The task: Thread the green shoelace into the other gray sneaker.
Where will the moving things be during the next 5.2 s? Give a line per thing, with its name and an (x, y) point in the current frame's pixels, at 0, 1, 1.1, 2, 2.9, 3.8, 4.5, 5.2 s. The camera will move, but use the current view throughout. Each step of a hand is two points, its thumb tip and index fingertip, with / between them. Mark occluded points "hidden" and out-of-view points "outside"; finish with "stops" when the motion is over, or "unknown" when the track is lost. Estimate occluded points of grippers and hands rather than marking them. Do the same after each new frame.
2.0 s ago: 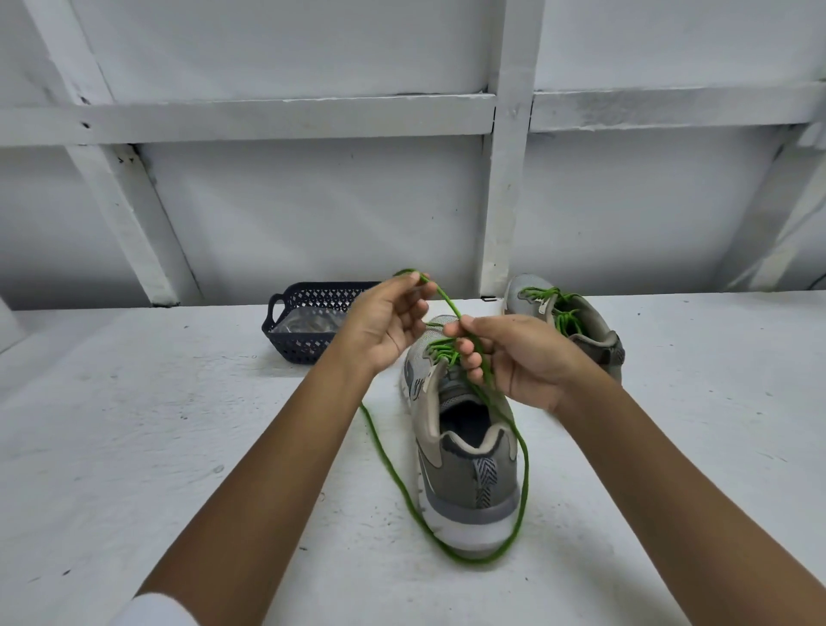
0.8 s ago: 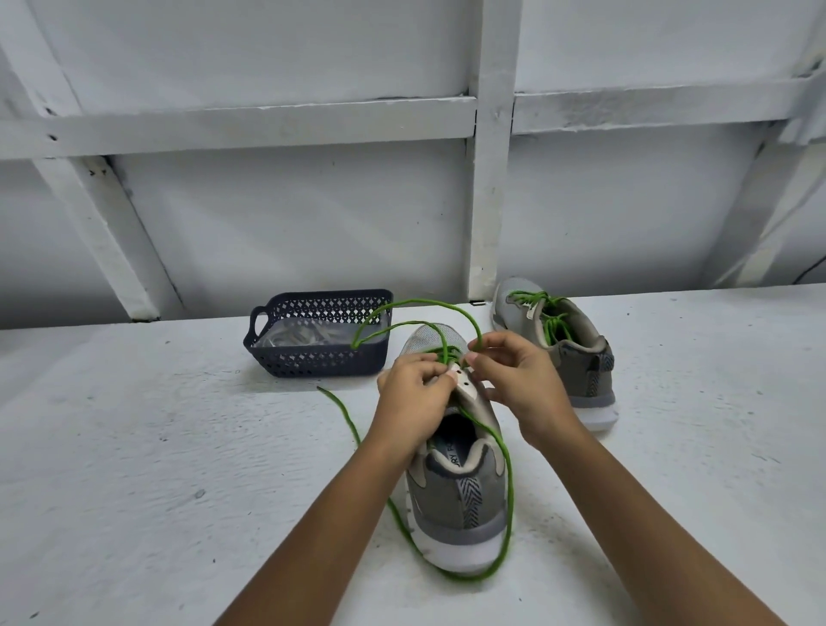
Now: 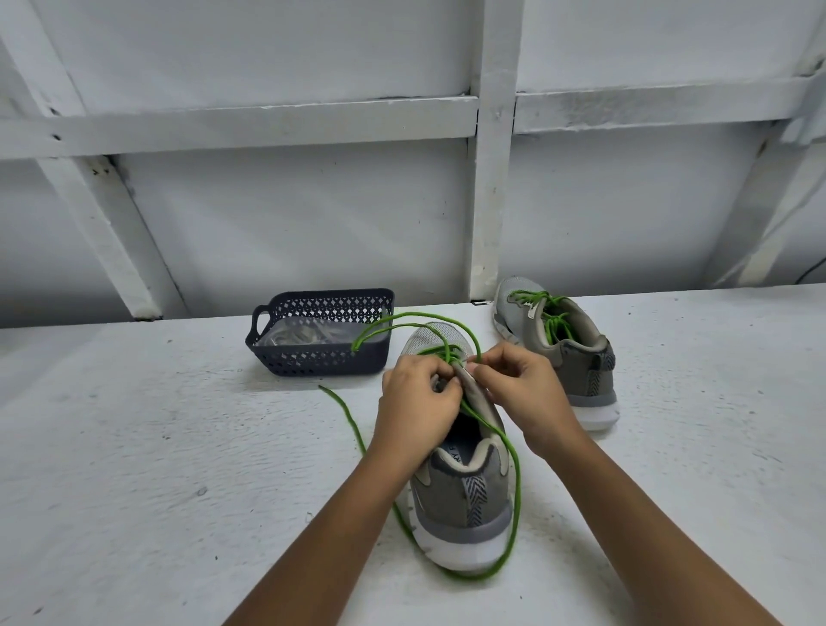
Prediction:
green shoelace: (457, 351) (455, 357) (450, 358) (457, 369) (460, 382) (476, 412) (464, 418) (435, 378)
left hand: (455, 377)/(456, 379) (438, 359)/(440, 366) (407, 331)/(410, 341) (453, 360)/(453, 364) (473, 387)/(469, 395) (464, 401)/(468, 373) (437, 345)/(439, 343) (379, 274)/(396, 288)
right hand: (466, 367)/(468, 373) (457, 364)/(457, 363) (459, 363)/(458, 362) (462, 363)/(457, 380) (464, 364)/(456, 371) (515, 386)/(500, 417) (443, 371)/(452, 393) (401, 329)/(397, 371)

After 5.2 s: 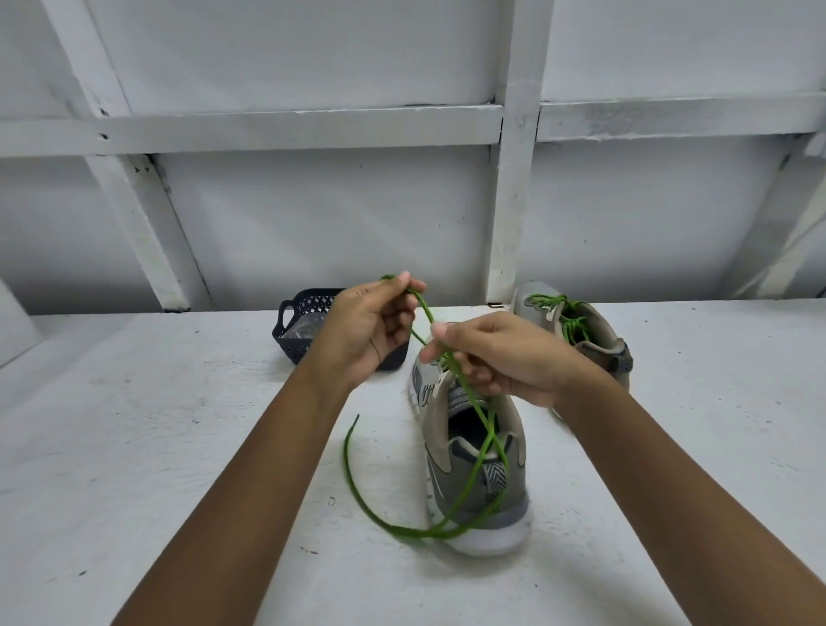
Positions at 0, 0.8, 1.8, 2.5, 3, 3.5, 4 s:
green shoelace: (458, 372) (442, 360) (448, 355) (455, 352) (460, 353) (458, 351) (464, 360)
left hand: (408, 272)/(424, 285) (411, 286)/(433, 302) (417, 357)/(434, 357) (442, 358)/(439, 356) (446, 363)/(445, 367) (458, 386)/(449, 367) (448, 388)/(443, 372)
right hand: (428, 324)/(423, 364) (429, 338)/(431, 357) (438, 365)/(455, 380) (454, 372)/(458, 386) (449, 366)/(448, 380) (455, 381)/(454, 382) (529, 312)/(518, 323)

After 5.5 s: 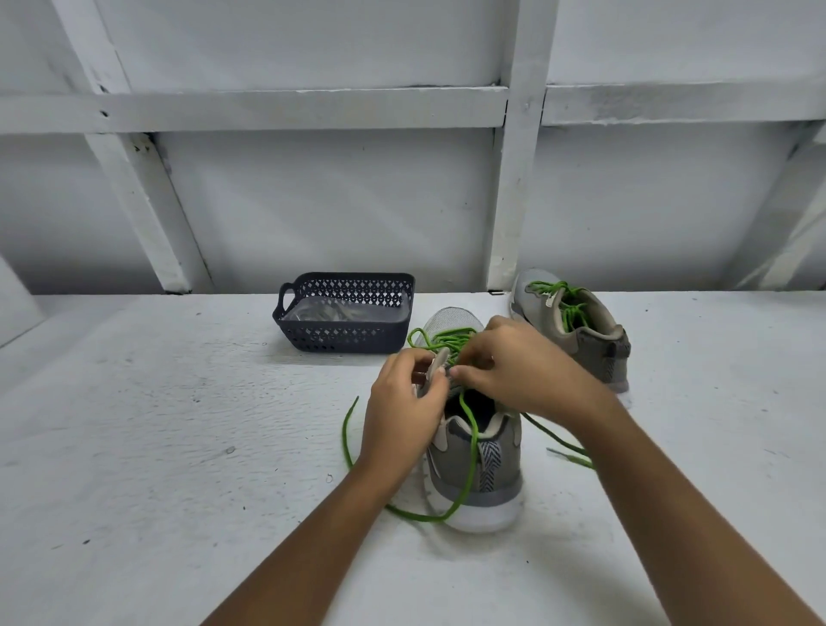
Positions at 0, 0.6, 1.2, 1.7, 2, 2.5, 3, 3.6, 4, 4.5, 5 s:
green shoelace: (454, 346) (465, 384) (485, 359) (457, 350) (458, 348) (460, 346) (468, 338) (470, 337) (469, 337) (471, 339) (468, 352)
left hand: (443, 365)/(440, 358) (442, 364)/(442, 353) (504, 376)/(496, 387) (384, 238)/(409, 255) (439, 279)/(451, 288) (432, 292)/(443, 301) (474, 354)/(475, 348) (484, 363)/(481, 355) (485, 361)/(482, 355) (483, 360)/(482, 356) (431, 329)/(437, 333)
right hand: (445, 359)/(451, 360) (481, 415)/(487, 427) (463, 281)/(465, 293) (461, 321)/(448, 340) (459, 317)/(448, 338) (507, 324)/(494, 320) (501, 347)/(502, 328) (508, 347)/(515, 342) (498, 355)/(507, 354) (482, 361)/(491, 365) (486, 361)/(489, 367)

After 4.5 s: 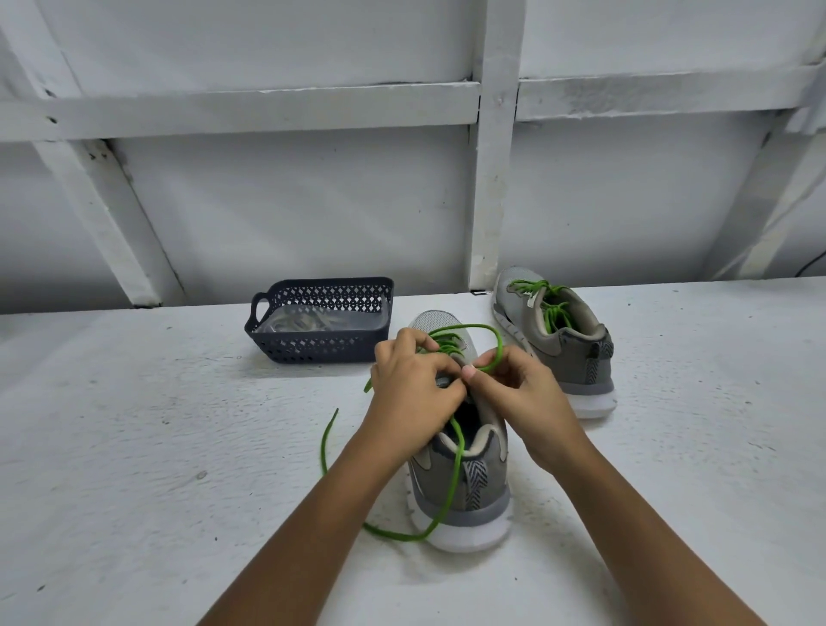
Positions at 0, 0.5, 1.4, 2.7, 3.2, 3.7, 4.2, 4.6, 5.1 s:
green shoelace: (450, 346) (447, 360) (457, 367) (448, 427) (462, 400) (431, 354) (445, 348) (440, 349) (448, 401)
left hand: (464, 367)/(464, 363) (408, 339)/(414, 343) (465, 365)/(456, 354) (469, 391)/(464, 404) (472, 374)/(467, 407) (430, 246)/(472, 255) (423, 327)/(443, 345) (400, 349)/(417, 350) (420, 363)/(429, 359)
right hand: (463, 369)/(473, 372) (467, 368)/(471, 375) (468, 370)/(468, 369) (466, 371)/(469, 368) (468, 370)/(472, 364) (393, 372)/(405, 387) (495, 214)/(479, 228) (469, 261)/(459, 277) (400, 338)/(403, 345)

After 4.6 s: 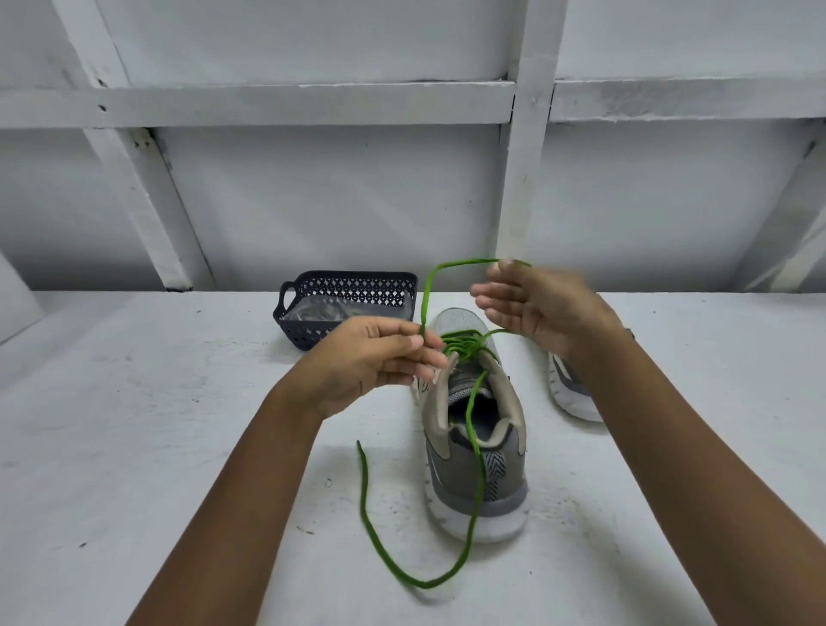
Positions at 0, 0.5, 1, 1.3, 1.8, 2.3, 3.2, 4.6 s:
green shoelace: (465, 346) (470, 397) (455, 347) (454, 346) (458, 348) (461, 355) (473, 387) (464, 356)
left hand: (427, 344)/(443, 346) (444, 359)/(454, 355) (426, 352)/(435, 342) (435, 361)/(435, 358) (440, 361)/(446, 355) (446, 375)/(439, 353) stops
right hand: (496, 261)/(486, 277) (425, 333)/(429, 340) (447, 354)/(454, 371) (452, 359)/(456, 375) (457, 368)/(454, 368) (479, 361)/(482, 371) (483, 373)/(480, 375) (451, 382)/(457, 374)

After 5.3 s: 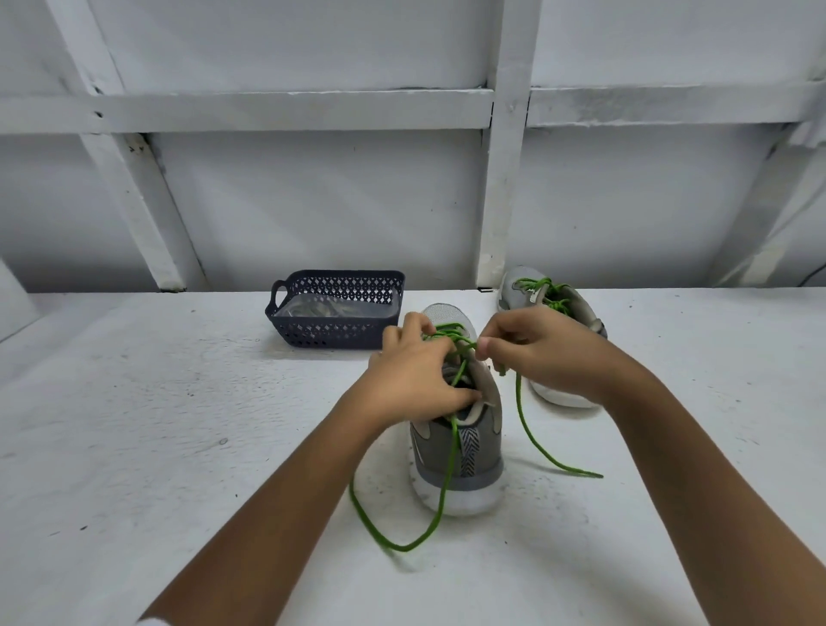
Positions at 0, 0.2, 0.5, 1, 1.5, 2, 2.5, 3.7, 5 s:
green shoelace: (462, 359) (462, 360) (459, 367) (448, 337) (447, 341) (454, 340) (453, 340) (453, 341) (460, 340)
left hand: (479, 389)/(454, 368) (448, 367)/(435, 371) (463, 386)/(441, 381) (457, 349)/(452, 351) (444, 345)/(444, 343) (440, 347)/(440, 346) (447, 347)/(453, 345) (429, 296)/(454, 297) (447, 339)/(453, 332)
right hand: (472, 343)/(473, 360) (474, 347)/(470, 365) (470, 361)/(460, 367) (447, 357)/(455, 355) (449, 354)/(455, 354) (489, 304)/(489, 264) (464, 338)/(447, 322) (474, 303)/(455, 298) (457, 309)/(462, 317)

